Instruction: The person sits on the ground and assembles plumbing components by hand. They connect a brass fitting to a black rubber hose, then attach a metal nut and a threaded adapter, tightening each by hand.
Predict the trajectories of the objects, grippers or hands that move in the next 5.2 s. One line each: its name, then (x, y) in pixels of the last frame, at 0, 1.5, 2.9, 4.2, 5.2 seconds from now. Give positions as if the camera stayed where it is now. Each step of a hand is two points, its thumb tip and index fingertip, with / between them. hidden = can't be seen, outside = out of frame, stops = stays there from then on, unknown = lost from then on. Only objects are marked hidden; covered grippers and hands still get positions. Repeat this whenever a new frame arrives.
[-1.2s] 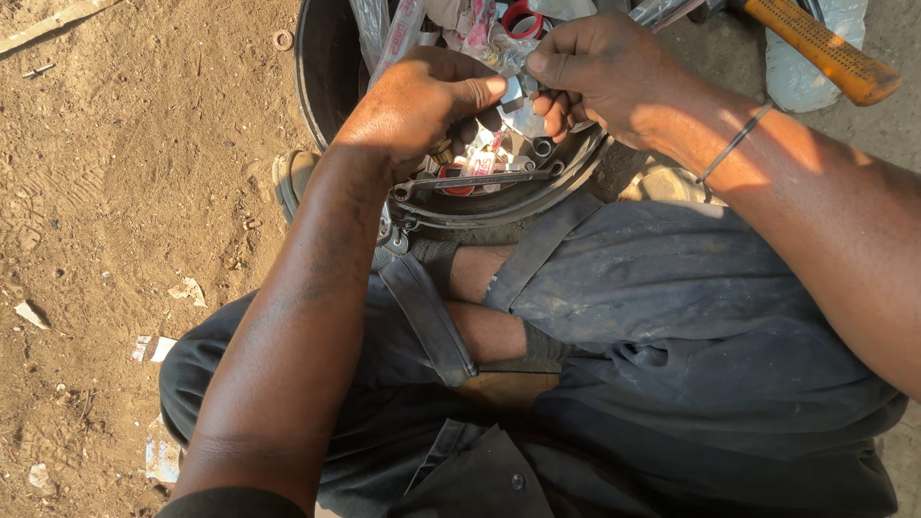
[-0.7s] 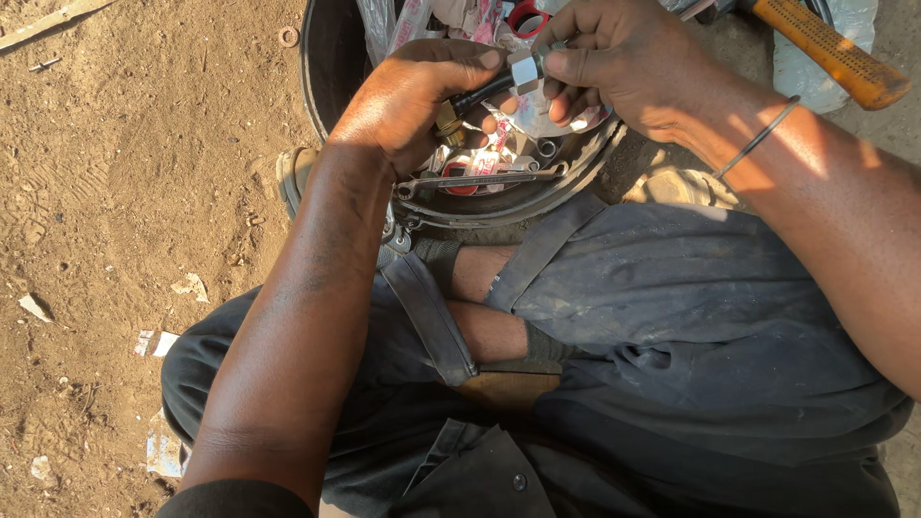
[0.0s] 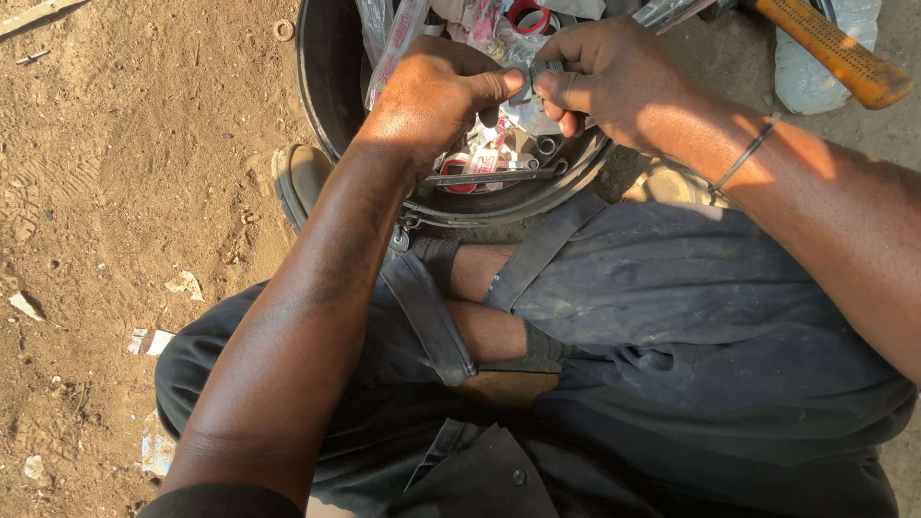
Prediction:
black hose with brass fitting, nut and adapter: (511, 86) (394, 38) (283, 4) outside outside
large silver combination wrench: (388, 227) (388, 227) (388, 227) (547, 94) (648, 56)
dark open-ended wrench: hidden hidden (426, 87) outside (633, 70)
left hand: (520, 79)/(513, 88) outside/(409, 16) outside outside outside/(574, 3)
right hand: (537, 83)/(535, 84) (503, 125)/(500, 117) (407, 117)/(407, 115) (522, 46)/(558, 77) (625, 93)/(668, 91)

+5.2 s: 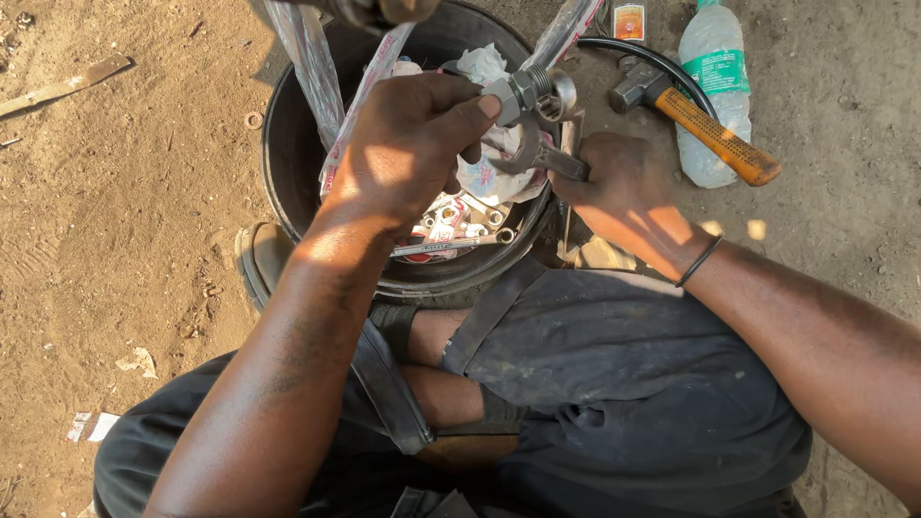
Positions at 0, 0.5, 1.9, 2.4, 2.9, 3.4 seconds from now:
black hose with brass fitting, nut and adapter: (497, 104) (511, 121) (496, 166) (503, 181) (495, 179) (548, 161)
large silver combination wrench: (568, 151) (564, 163) (558, 202) (560, 207) (566, 208) (601, 198)
dark open-ended wrench: (558, 161) (555, 180) (566, 188) (576, 189) (629, 179) (692, 88)
left hand: (495, 99)/(492, 125) (516, 121)/(509, 135) (526, 142)/(523, 108) (534, 130)/(560, 130) (525, 120)/(559, 135) (564, 113)/(589, 92)
right hand: (554, 179)/(588, 178) (556, 195)/(584, 193) (566, 218)/(581, 217) (570, 214)/(582, 215) (622, 215)/(641, 203) (604, 147)/(614, 118)

